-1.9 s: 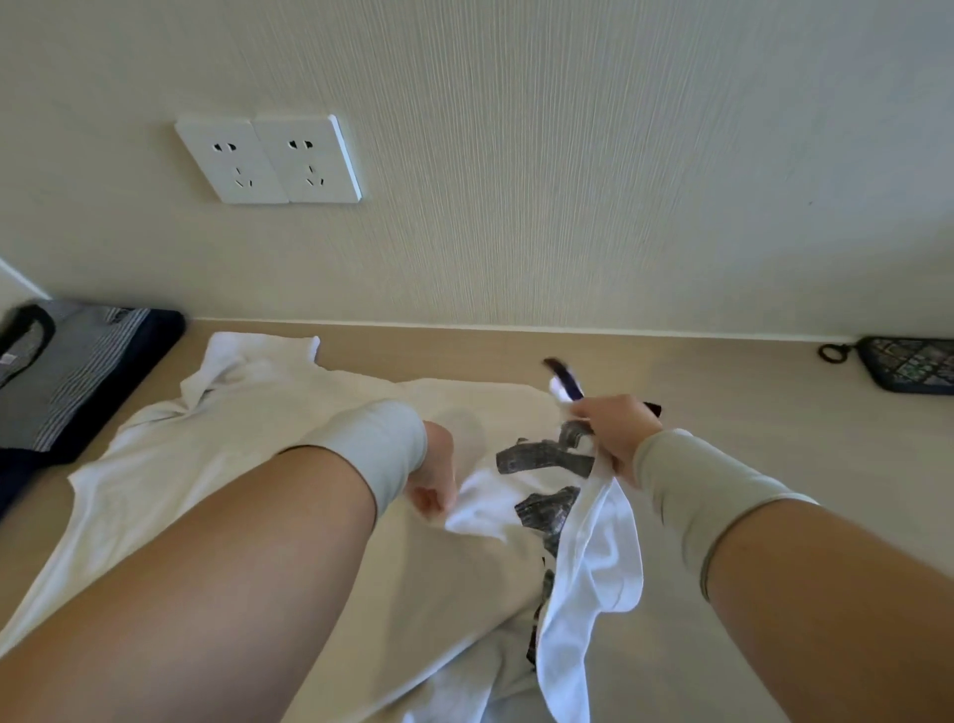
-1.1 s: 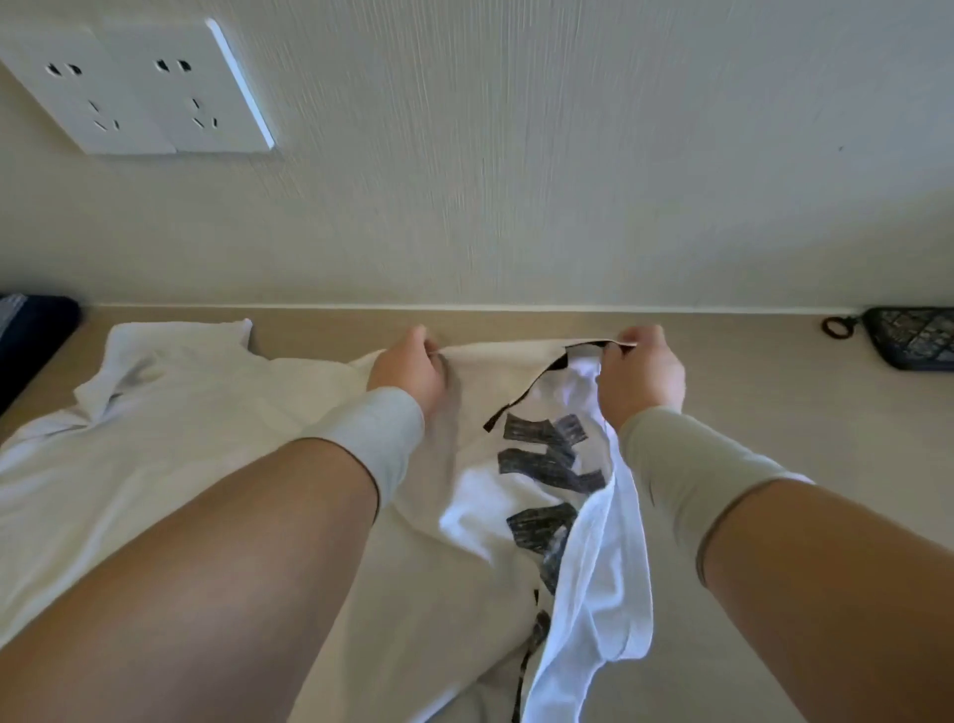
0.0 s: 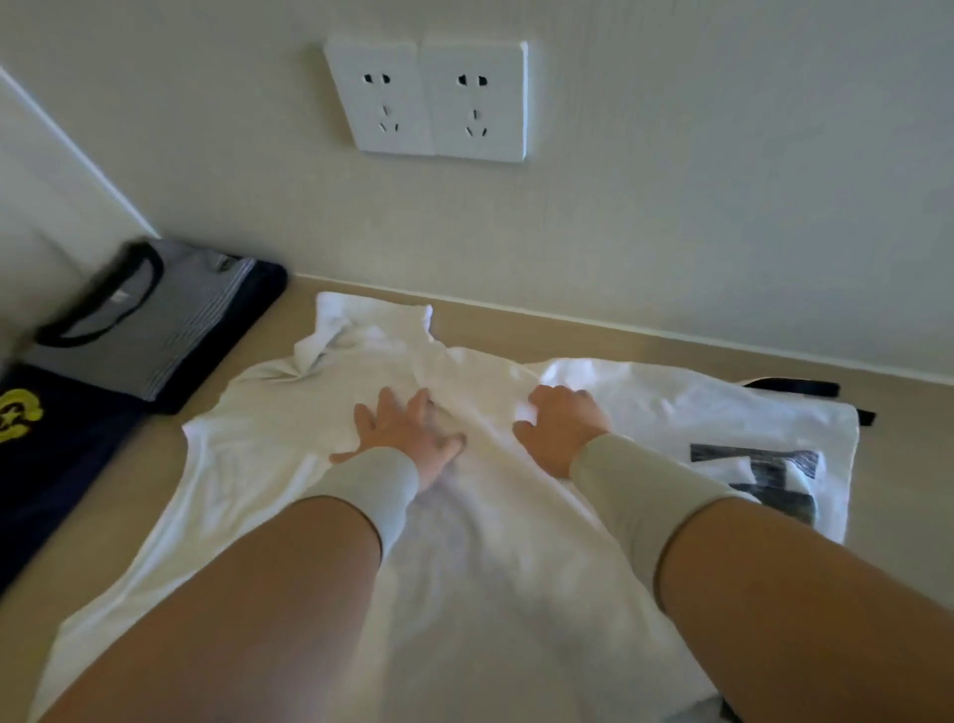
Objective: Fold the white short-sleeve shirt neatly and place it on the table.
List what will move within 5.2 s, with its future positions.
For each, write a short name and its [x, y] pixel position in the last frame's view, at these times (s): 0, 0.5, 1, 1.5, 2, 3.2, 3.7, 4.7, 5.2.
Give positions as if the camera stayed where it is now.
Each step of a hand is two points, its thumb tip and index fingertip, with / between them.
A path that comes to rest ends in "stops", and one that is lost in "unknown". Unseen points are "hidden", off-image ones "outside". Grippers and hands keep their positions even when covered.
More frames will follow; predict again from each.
white short-sleeve shirt with YEAH print: [499, 529] [407, 510] [401, 485] [375, 492] [378, 505] [353, 585] [392, 595] [284, 707] [335, 644]
left hand: [467, 428]/[428, 383] [265, 395]/[262, 374] [289, 386]/[282, 353] [309, 384]/[301, 336] [292, 380]/[306, 346] [196, 518]/[201, 467] [69, 700]/[10, 669] outside outside
right hand: [527, 413]/[531, 393] [398, 386]/[422, 361] [431, 310]/[444, 307] [316, 327]/[333, 299] [335, 363]/[345, 351] [308, 475]/[325, 426] [286, 616]/[297, 574] outside outside

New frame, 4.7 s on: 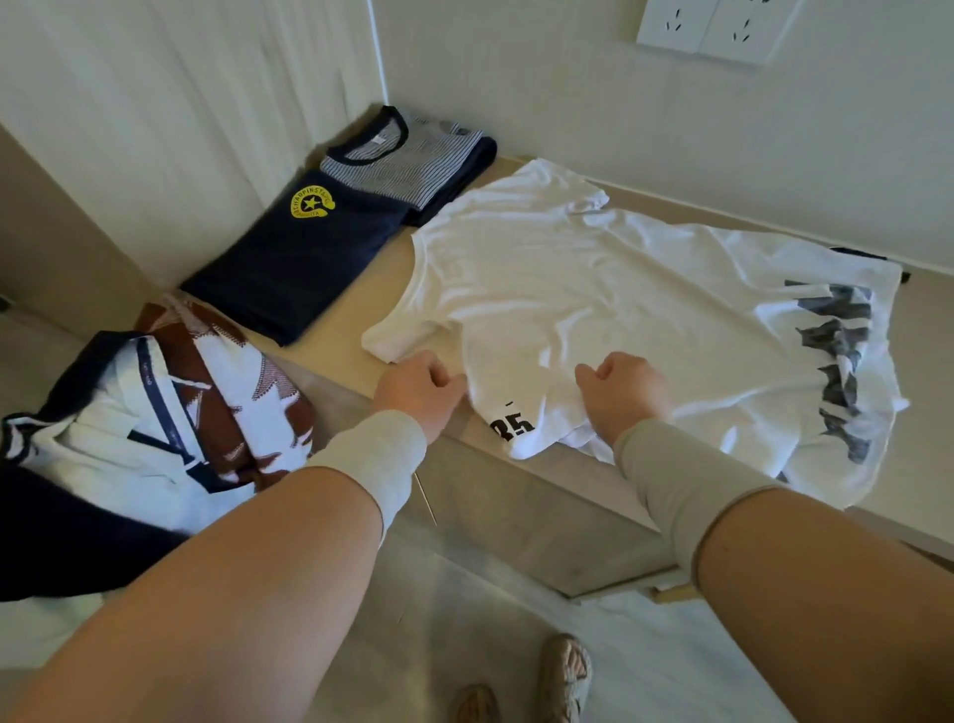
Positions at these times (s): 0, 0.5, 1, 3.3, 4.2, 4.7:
white short-sleeve shirt with YEAH print: [634, 321] [638, 317] [650, 323] [727, 300] [689, 335] [662, 337]
left hand: [460, 377]/[446, 387] [553, 434]/[534, 383] [516, 346]/[498, 356] [868, 331]/[865, 349] [789, 400]/[774, 375] [789, 418]/[753, 379]
right hand: [590, 369]/[593, 387] [617, 427]/[617, 410] [585, 410]/[587, 411] [855, 402]/[873, 402] outside/[951, 497] outside

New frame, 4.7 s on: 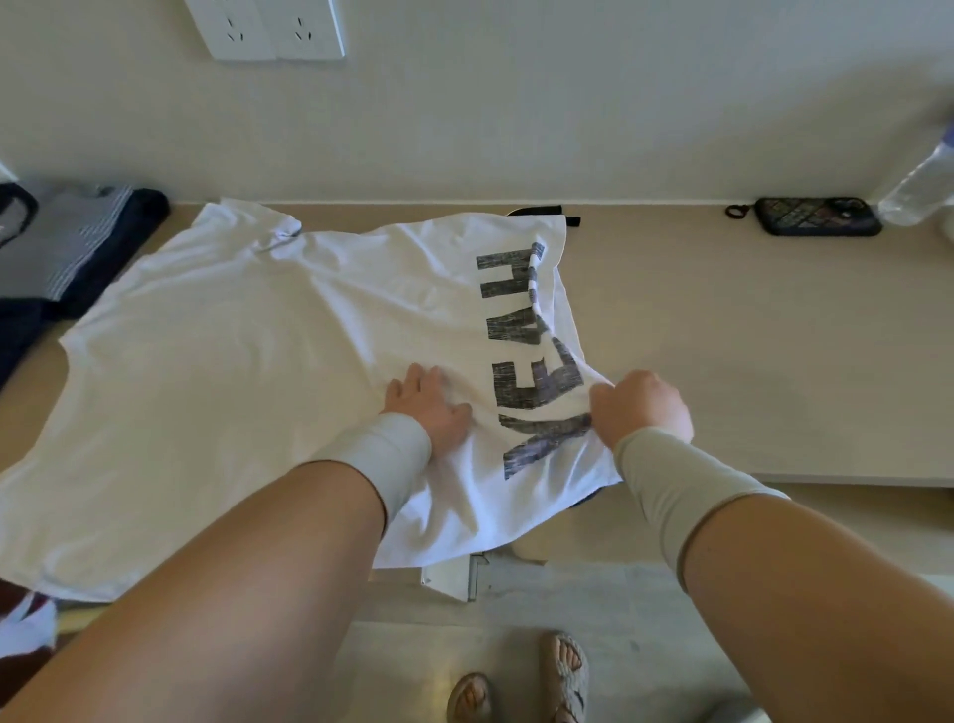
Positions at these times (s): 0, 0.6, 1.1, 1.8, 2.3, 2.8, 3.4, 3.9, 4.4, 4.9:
white short-sleeve shirt with YEAH print: [306, 373] [309, 355] [338, 328] [389, 328] [384, 315] [389, 337] [358, 341] [332, 360] [282, 379] [314, 367]
left hand: [462, 402]/[439, 371] [475, 344]/[460, 304] [420, 245]/[407, 223] [434, 222]/[435, 227] [475, 227]/[464, 219] [460, 228]/[462, 218] [338, 244]/[309, 231] [260, 306]/[236, 287] [161, 351]/[138, 328] [208, 377]/[202, 343]
right hand: [615, 395]/[619, 410] [597, 330]/[601, 317] [574, 240]/[579, 250] [557, 217]/[568, 211] [586, 196]/[585, 198] [506, 223]/[501, 209] [400, 235]/[417, 213] [341, 273]/[345, 258] [250, 321]/[258, 292] [320, 321]/[337, 301]

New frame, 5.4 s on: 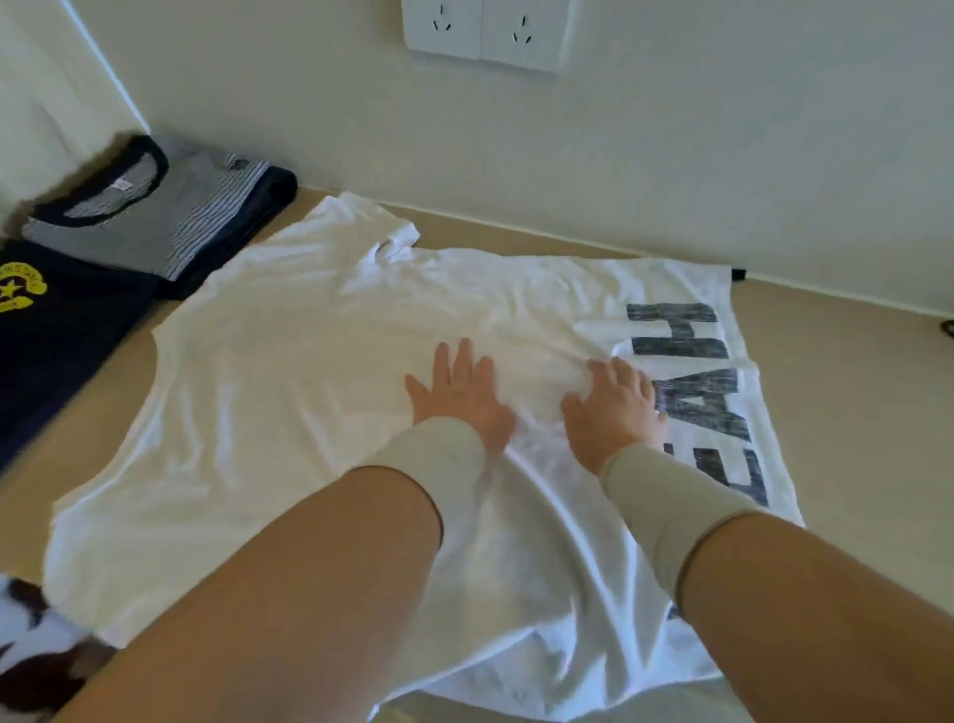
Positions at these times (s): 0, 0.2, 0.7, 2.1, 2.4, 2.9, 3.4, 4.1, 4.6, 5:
white short-sleeve shirt with YEAH print: [432, 425] [456, 432] [492, 461] [456, 508] [461, 489] [508, 526] [502, 527] [525, 535] [507, 534] [467, 522]
left hand: [506, 405]/[481, 352] [538, 435]/[510, 381] [538, 546]/[525, 500] outside/[595, 660] [569, 709]/[583, 644] [598, 668]/[609, 672] [585, 702]/outside [600, 704]/outside outside/[502, 653] [360, 667]/[366, 586]
right hand: [578, 395]/[595, 364] [712, 441]/[734, 410] [674, 522]/[684, 476] [771, 710]/[772, 689] [800, 676]/[808, 669] [829, 633]/[832, 646] [822, 685]/[802, 671] [853, 680]/[844, 702] [667, 630]/[653, 604] [428, 656]/[417, 607]

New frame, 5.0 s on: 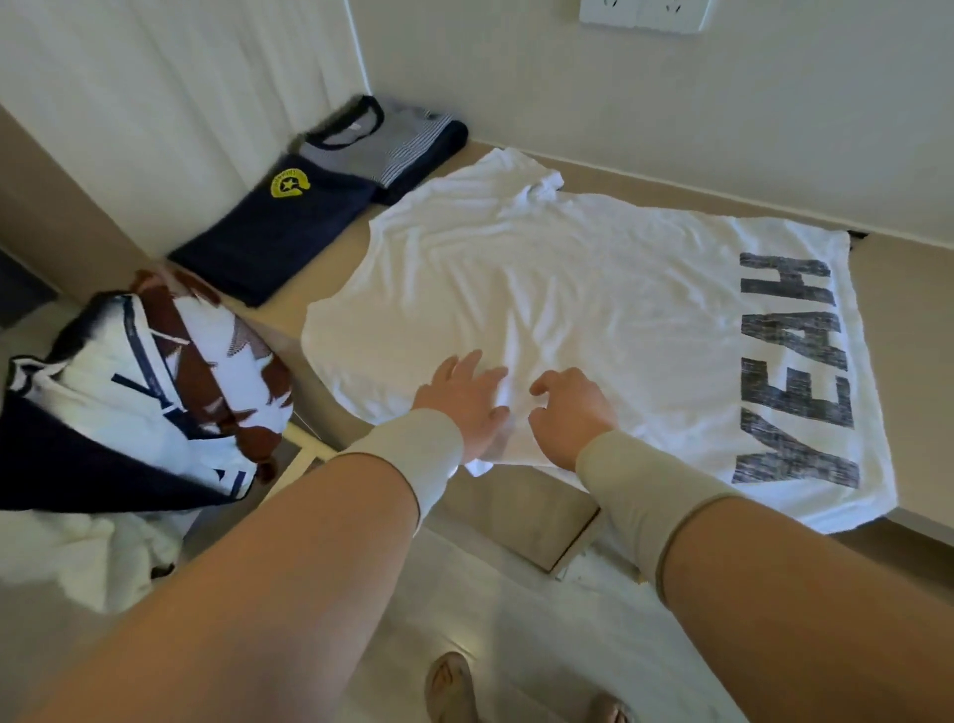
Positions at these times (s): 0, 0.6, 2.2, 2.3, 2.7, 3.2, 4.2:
white short-sleeve shirt with YEAH print: [581, 328] [529, 323] [572, 280] [571, 266] [559, 278] [583, 285] [592, 293]
left hand: [496, 409]/[502, 371] [326, 365]/[294, 359] unknown
right hand: [543, 405]/[536, 387] [463, 376]/[489, 353] [521, 338]/[527, 342] [533, 303]/[530, 308] [611, 336]/[616, 340] [622, 393]/[647, 413] [644, 431]/[648, 442]

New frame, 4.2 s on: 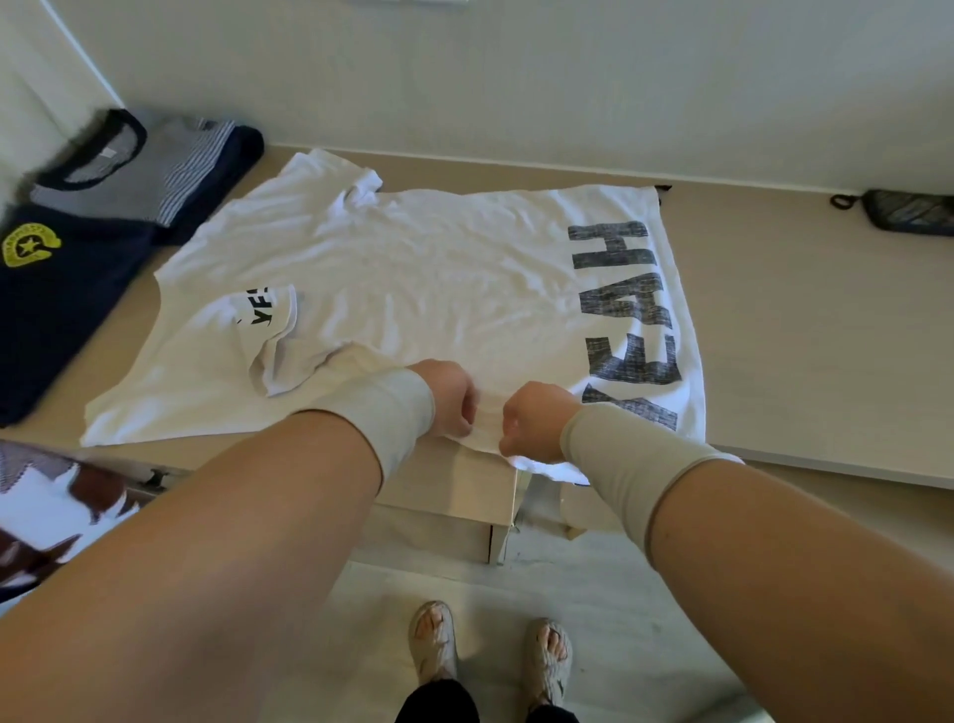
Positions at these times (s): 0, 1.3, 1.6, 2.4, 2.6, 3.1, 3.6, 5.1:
white short-sleeve shirt with YEAH print: [425, 313] [420, 293] [431, 293] [447, 290] [437, 290] [441, 300] [451, 294] [403, 306]
left hand: [462, 426]/[466, 425] [496, 347]/[512, 352] [524, 397]/[540, 374] [551, 338]/[539, 342] [564, 294]/[555, 311] [574, 339]/[557, 346] [586, 348]/[579, 309] [219, 325]/[209, 302]
right hand: [512, 444]/[519, 454] [579, 376]/[583, 380] [574, 413]/[571, 381] [654, 389]/[654, 403] [738, 339]/[727, 365] [682, 378]/[686, 384] [689, 347]/[689, 336] [247, 350]/[293, 359]

